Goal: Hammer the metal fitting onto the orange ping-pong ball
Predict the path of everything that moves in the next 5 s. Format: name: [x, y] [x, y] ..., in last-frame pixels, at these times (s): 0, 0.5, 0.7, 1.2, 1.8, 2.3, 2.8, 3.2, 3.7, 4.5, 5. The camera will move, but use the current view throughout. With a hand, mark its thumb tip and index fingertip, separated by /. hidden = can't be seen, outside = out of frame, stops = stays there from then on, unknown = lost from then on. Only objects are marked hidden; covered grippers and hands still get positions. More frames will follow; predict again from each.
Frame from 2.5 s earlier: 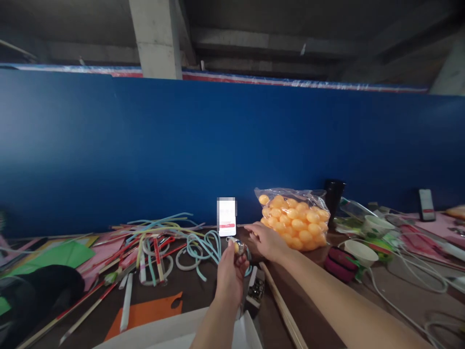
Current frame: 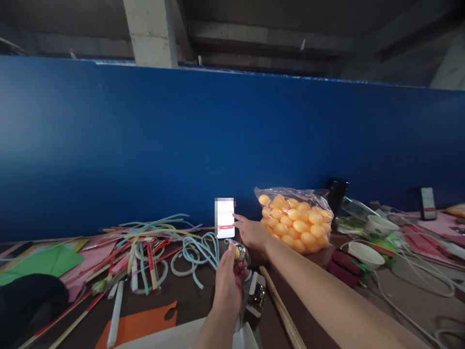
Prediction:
orange ping-pong ball with metal studs: [239, 252] [240, 253] [240, 253] [240, 251] [239, 252] [240, 253] [241, 253] [242, 254] [246, 252] [241, 254] [246, 261]
small metal thumbtack: hidden hidden hidden hidden hidden hidden hidden hidden [260, 277] [268, 271] [268, 271]
left hand: [233, 245]/[236, 250] [234, 246]/[238, 250] [234, 245]/[238, 249] [234, 245]/[238, 249] [234, 246]/[236, 249] [235, 247]/[238, 250] [235, 246]/[238, 251] [235, 246]/[238, 251] [240, 248]/[243, 243] [236, 252]/[242, 242] [242, 257]/[247, 242]
right hand: [235, 233]/[233, 227] [234, 237]/[232, 229] [236, 238]/[233, 230] [256, 239]/[254, 232] [259, 289]/[252, 286] [258, 296]/[250, 289] [256, 298]/[249, 291] [258, 292]/[250, 289] [261, 276]/[260, 281] [272, 271]/[266, 269] [276, 271]/[269, 270]

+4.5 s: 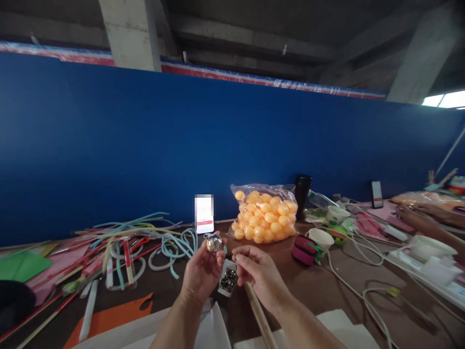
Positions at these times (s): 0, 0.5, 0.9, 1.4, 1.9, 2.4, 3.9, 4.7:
orange ping-pong ball with metal studs: [214, 244] [218, 250] [219, 252] [221, 253] [223, 252] [228, 249] [236, 245] [237, 248]
small metal thumbtack: [233, 255] [233, 255] [235, 253] [235, 257] [234, 258] [239, 250] stops
left hand: [209, 243]/[216, 234] [213, 246]/[220, 234] [212, 248]/[221, 235] [215, 248]/[225, 238] [218, 251]/[224, 235] [223, 249]/[229, 236] [238, 250]/[235, 234] [239, 253]/[237, 235]
right hand: [236, 254]/[233, 254] [238, 253]/[234, 254] [239, 251]/[232, 246] [238, 263]/[228, 243] [235, 261]/[227, 243] [241, 249]/[241, 250] stops

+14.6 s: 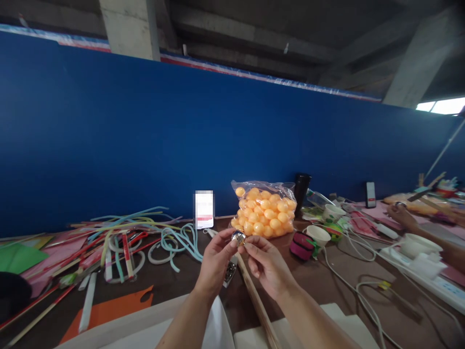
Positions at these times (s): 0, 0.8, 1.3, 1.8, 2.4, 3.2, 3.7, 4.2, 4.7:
orange ping-pong ball with metal studs: [238, 239] [238, 239] [238, 239] [238, 239] [237, 240] [237, 241] [237, 241] [215, 232] [210, 234]
wooden-handled hammer: [252, 291] [252, 291] [252, 291] [252, 291] [252, 291] [252, 291] [252, 291] [251, 287] [255, 270]
right hand: [247, 243]/[247, 245] [246, 243]/[247, 245] [247, 243]/[247, 245] [247, 243]/[247, 246] [246, 243]/[246, 247] [243, 245]/[244, 249] [243, 243]/[247, 250] [248, 281]/[253, 274] [254, 273]/[248, 274]

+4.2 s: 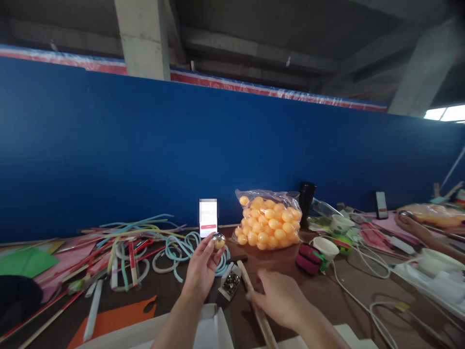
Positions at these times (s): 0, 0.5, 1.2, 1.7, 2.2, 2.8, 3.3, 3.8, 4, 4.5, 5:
wooden-handled hammer: [255, 301] [259, 283] [250, 279] [254, 277] [251, 278] [257, 273] [252, 278] stops
right hand: [252, 295]/[257, 287] [258, 286]/[252, 287] [249, 280]/[241, 286] [251, 277]/[242, 280] [251, 279]/[244, 292] [256, 274]/[245, 277] [250, 278]/[245, 294] stops

